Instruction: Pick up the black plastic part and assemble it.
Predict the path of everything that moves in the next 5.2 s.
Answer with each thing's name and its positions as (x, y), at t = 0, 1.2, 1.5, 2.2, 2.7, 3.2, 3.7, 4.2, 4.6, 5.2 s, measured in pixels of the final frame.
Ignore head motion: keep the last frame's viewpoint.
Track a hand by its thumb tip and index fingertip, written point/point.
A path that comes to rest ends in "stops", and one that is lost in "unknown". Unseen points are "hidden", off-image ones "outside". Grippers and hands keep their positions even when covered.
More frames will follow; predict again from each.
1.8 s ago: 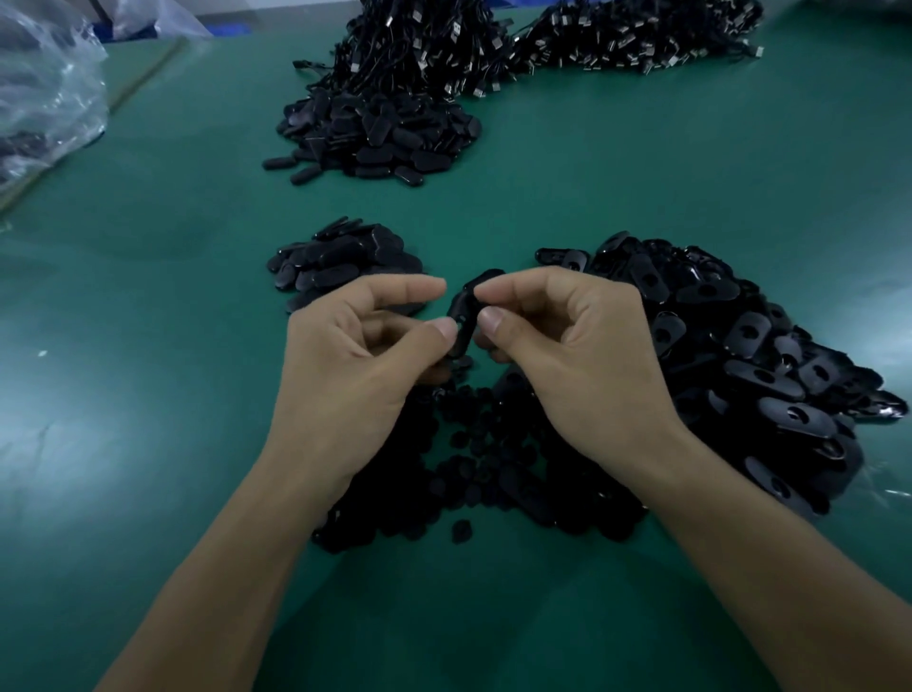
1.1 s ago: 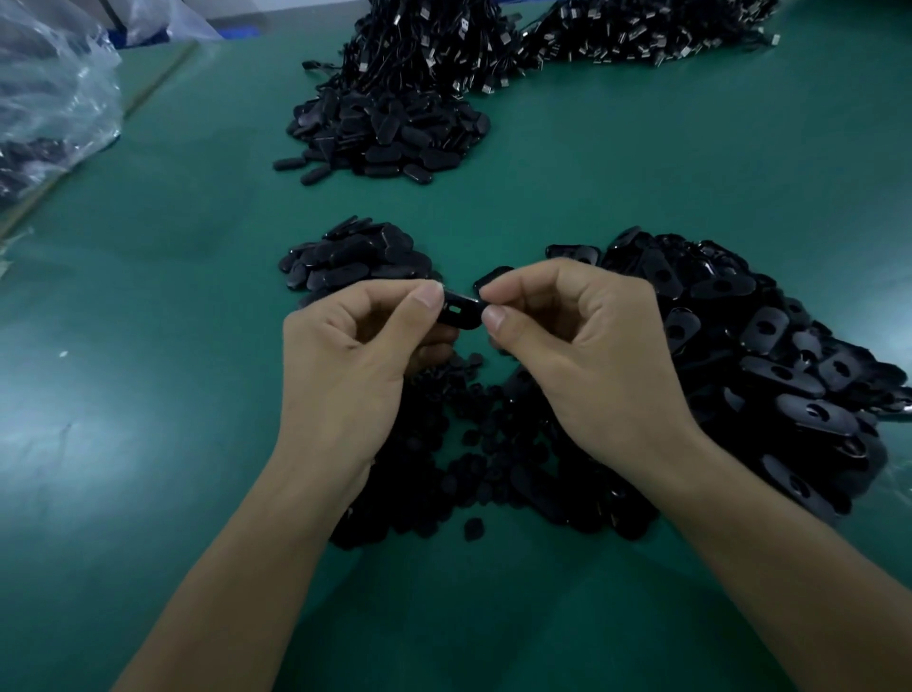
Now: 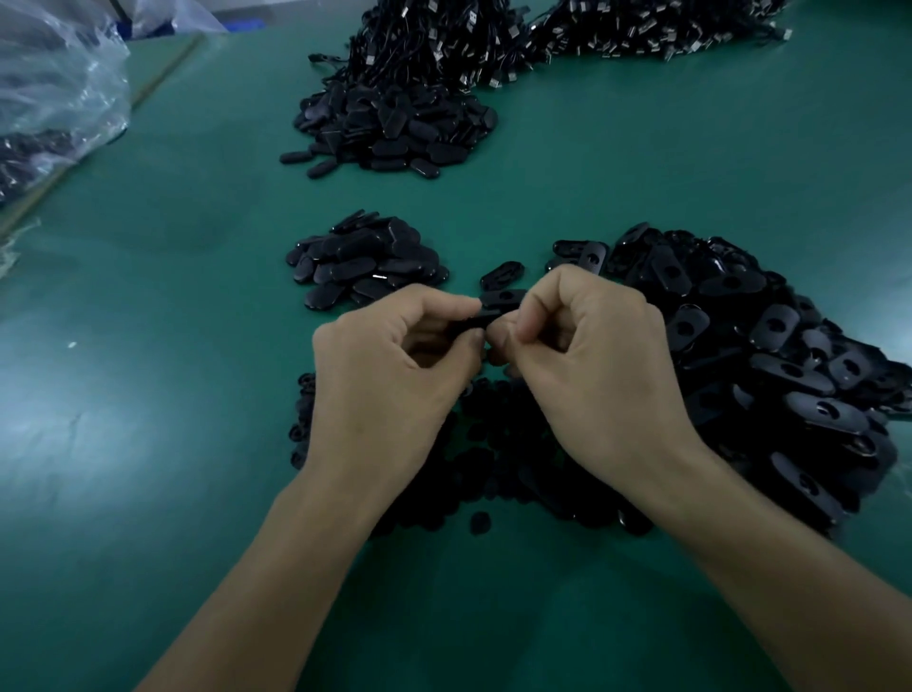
black oval plastic shell: (477, 318) (475, 321) (469, 327) (366, 246) (363, 245) hidden hidden hidden hidden hidden
black oval plastic shell: hidden hidden hidden (512, 301) (512, 301) (536, 313) (534, 317) (545, 316) (552, 323) (563, 312)
left hand: (484, 334)/(491, 302) (484, 328)/(479, 300) (474, 329)/(468, 299) (361, 244)/(358, 220) (361, 235)/(366, 221) (420, 291)/(429, 295) (434, 304)/(439, 325) (413, 303)/(439, 296) (420, 302)/(437, 298) (423, 307)/(440, 301)
right hand: (497, 330)/(518, 343) (491, 326)/(499, 319) (488, 328)/(487, 317) (577, 311)/(593, 265) (527, 310)/(506, 287) (527, 317)/(537, 319) (532, 317)/(527, 283) (546, 300)/(527, 294) (543, 313)/(532, 306) (560, 308)/(541, 287)

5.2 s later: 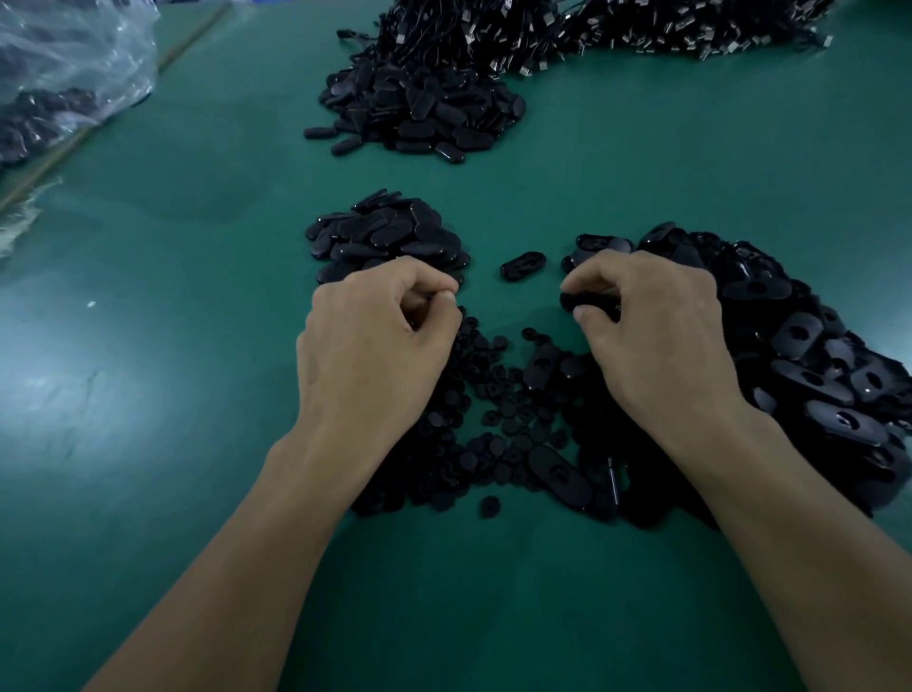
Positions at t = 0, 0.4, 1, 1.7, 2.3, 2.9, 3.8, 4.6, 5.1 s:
black oval plastic shell: (589, 302) (587, 301) (572, 289) (543, 294) (480, 274) (463, 276) (459, 268) (475, 284) (490, 297)
left hand: (444, 289)/(462, 284) (443, 289)/(461, 285) (441, 290)/(459, 285) (496, 282)/(490, 266) (451, 258)/(460, 258) (428, 251)/(458, 243) (446, 267)/(458, 248) (461, 290)/(472, 266) (494, 309)/(508, 271)
right hand: (581, 300)/(564, 278) (578, 297)/(576, 267) (562, 287)/(548, 249) (539, 275)/(521, 252) (516, 320)/(513, 309) (495, 364)/(490, 361) (514, 309)/(492, 300) (526, 301)/(507, 261) (522, 301)/(508, 287)

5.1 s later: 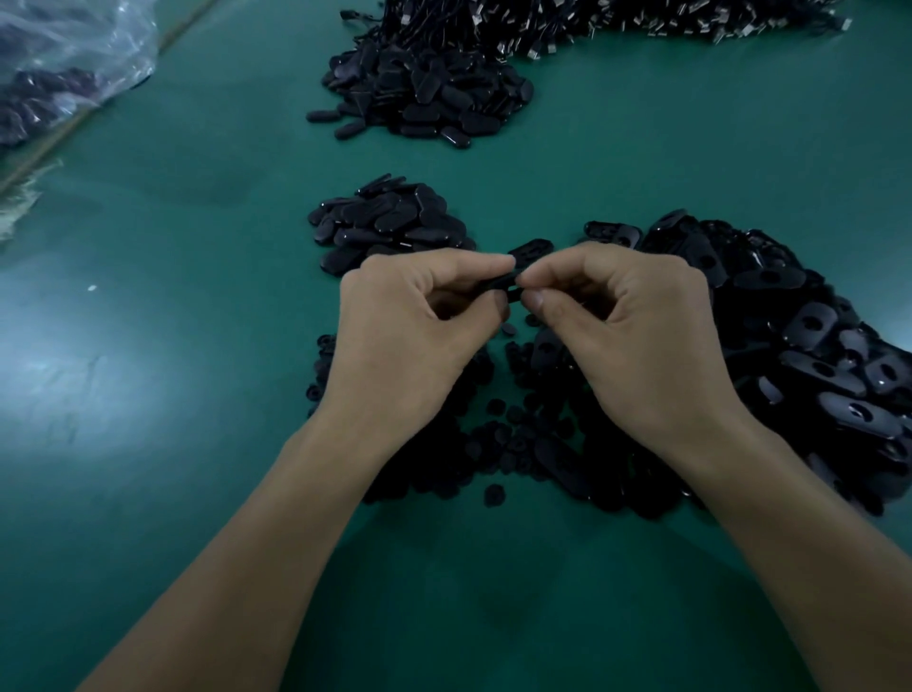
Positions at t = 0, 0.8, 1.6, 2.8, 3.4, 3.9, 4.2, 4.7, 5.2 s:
black oval plastic shell: (493, 282) (500, 302) (502, 282) (402, 221) (396, 217) hidden hidden hidden hidden
black oval plastic shell: hidden hidden hidden (584, 276) (614, 279) (534, 266) (506, 289) (442, 253) (452, 261)
left hand: (496, 296)/(512, 257) (502, 313)/(521, 276) (511, 296)/(500, 261) (392, 226)/(387, 188) (402, 214)/(389, 190) (486, 220)/(497, 276) (487, 286)/(488, 282) (425, 251)/(435, 228) (433, 252)/(441, 233)
right hand: (526, 289)/(511, 274) (522, 300)/(570, 301) (516, 288)/(514, 267) (582, 276)/(575, 237) (608, 281)/(592, 255) (552, 269)/(563, 263) (541, 284)/(532, 261) (464, 355)/(454, 324) (472, 351)/(466, 351)

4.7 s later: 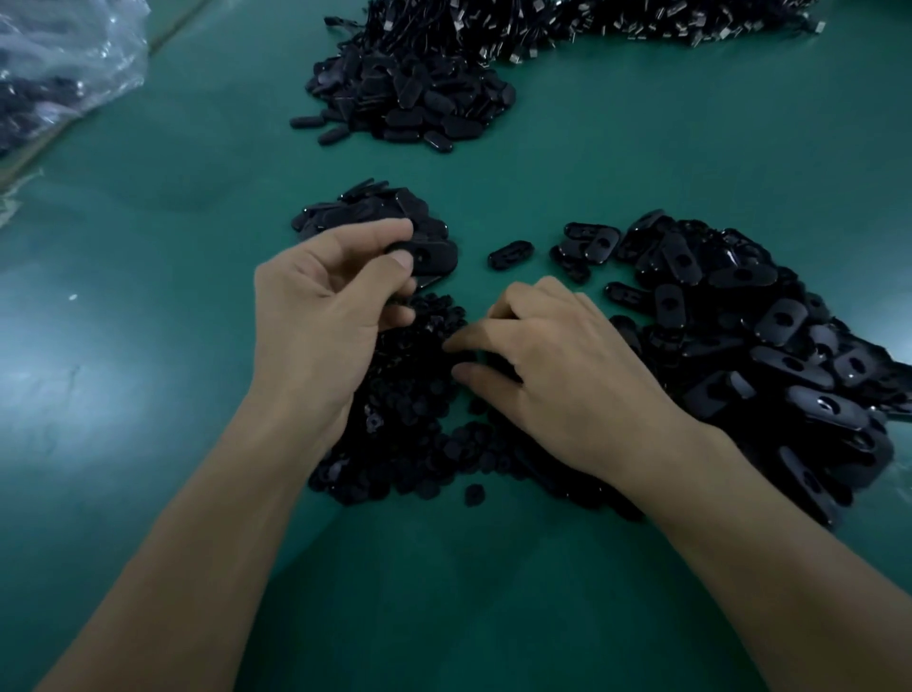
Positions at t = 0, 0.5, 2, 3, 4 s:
black oval plastic shell: (422, 258) (432, 267) (431, 280) (462, 299) (469, 304)
left hand: (405, 257)/(415, 234) (414, 258)/(420, 239) (422, 268)/(426, 252) (453, 292)/(459, 270) (478, 316)/(488, 284)
right hand: (447, 359)/(437, 328) (454, 355)/(449, 354) (485, 315)/(475, 302) (502, 286)/(489, 271) (488, 308)/(527, 306)

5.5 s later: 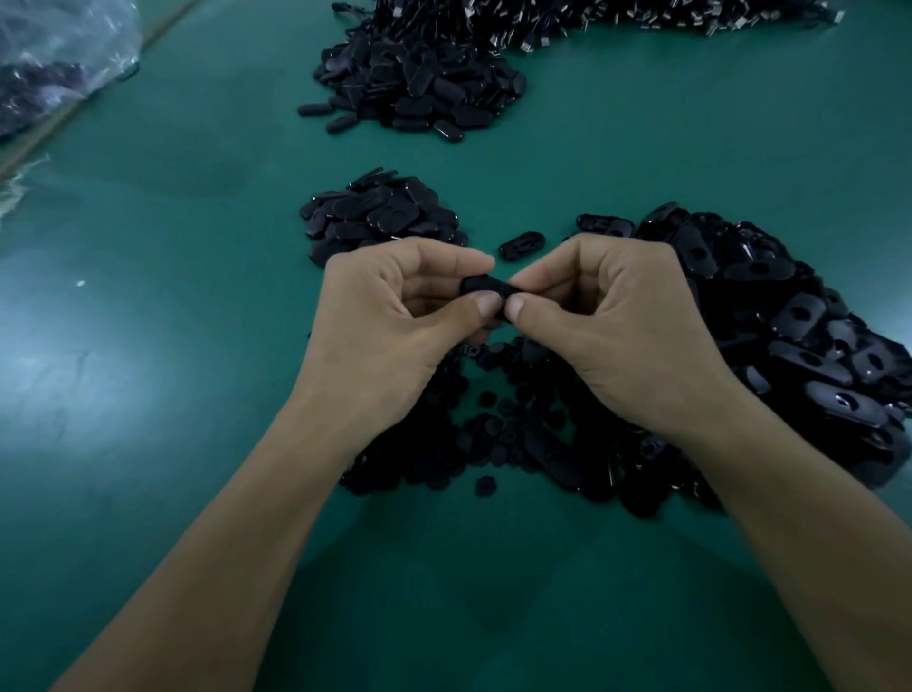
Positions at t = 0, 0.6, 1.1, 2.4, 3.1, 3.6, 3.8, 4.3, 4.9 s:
black oval plastic shell: (492, 291) (487, 268) (394, 210) hidden hidden hidden hidden hidden hidden
black oval plastic shell: hidden hidden (535, 345) (529, 343) (520, 277) (466, 250) (461, 251) (466, 246) (467, 256)
left hand: (497, 306)/(493, 271) (484, 268)/(486, 238) (396, 201)/(388, 182) (449, 272)/(460, 281) (517, 289)/(518, 270) (446, 241)/(458, 235) (443, 244)/(452, 243) (450, 250)/(455, 239) (452, 266)/(452, 236)
right hand: (502, 301)/(514, 297) (532, 269)/(517, 250) (568, 288)/(554, 261) (498, 354)/(497, 301) (528, 268)/(558, 260) (484, 361)/(485, 337) (490, 358)/(486, 349) (512, 296)/(486, 274) (503, 314)/(500, 312)

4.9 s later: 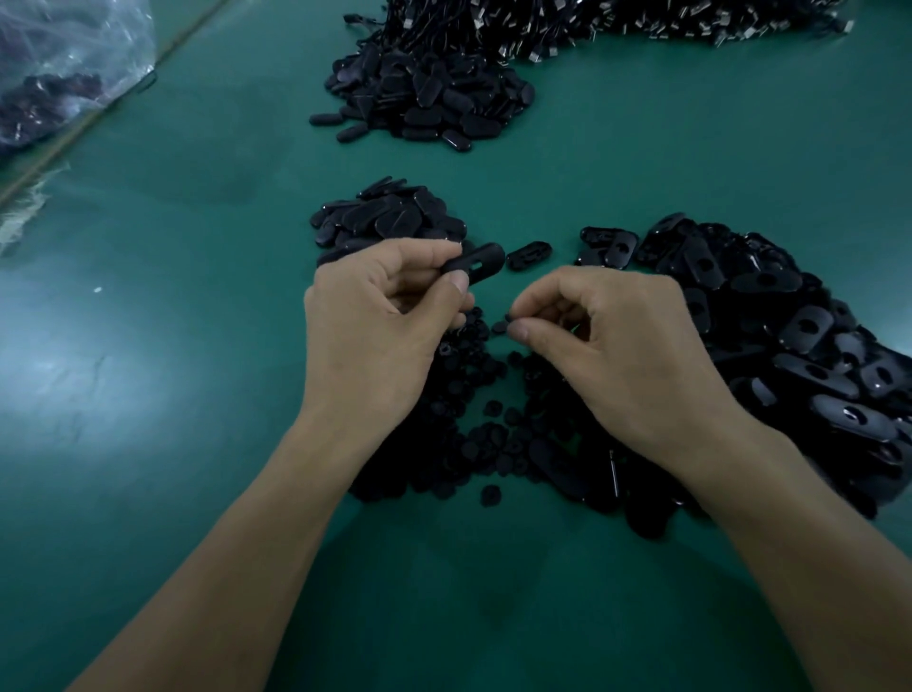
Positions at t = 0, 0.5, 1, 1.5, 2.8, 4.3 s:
black oval plastic shell: (475, 265) (494, 290) (504, 296) (481, 295) (504, 300) hidden
small black round button: (509, 322) (511, 297) hidden hidden hidden hidden
left hand: (459, 276)/(460, 247) (499, 300)/(507, 268) (504, 308)/(521, 280) (488, 304)/(497, 283) (507, 311)/(498, 283) (448, 232)/(452, 217)
right hand: (509, 323)/(506, 321) (518, 292)/(509, 288) (518, 299)/(545, 302) (510, 314)/(504, 313) (517, 305)/(520, 302) (539, 319)/(547, 322)

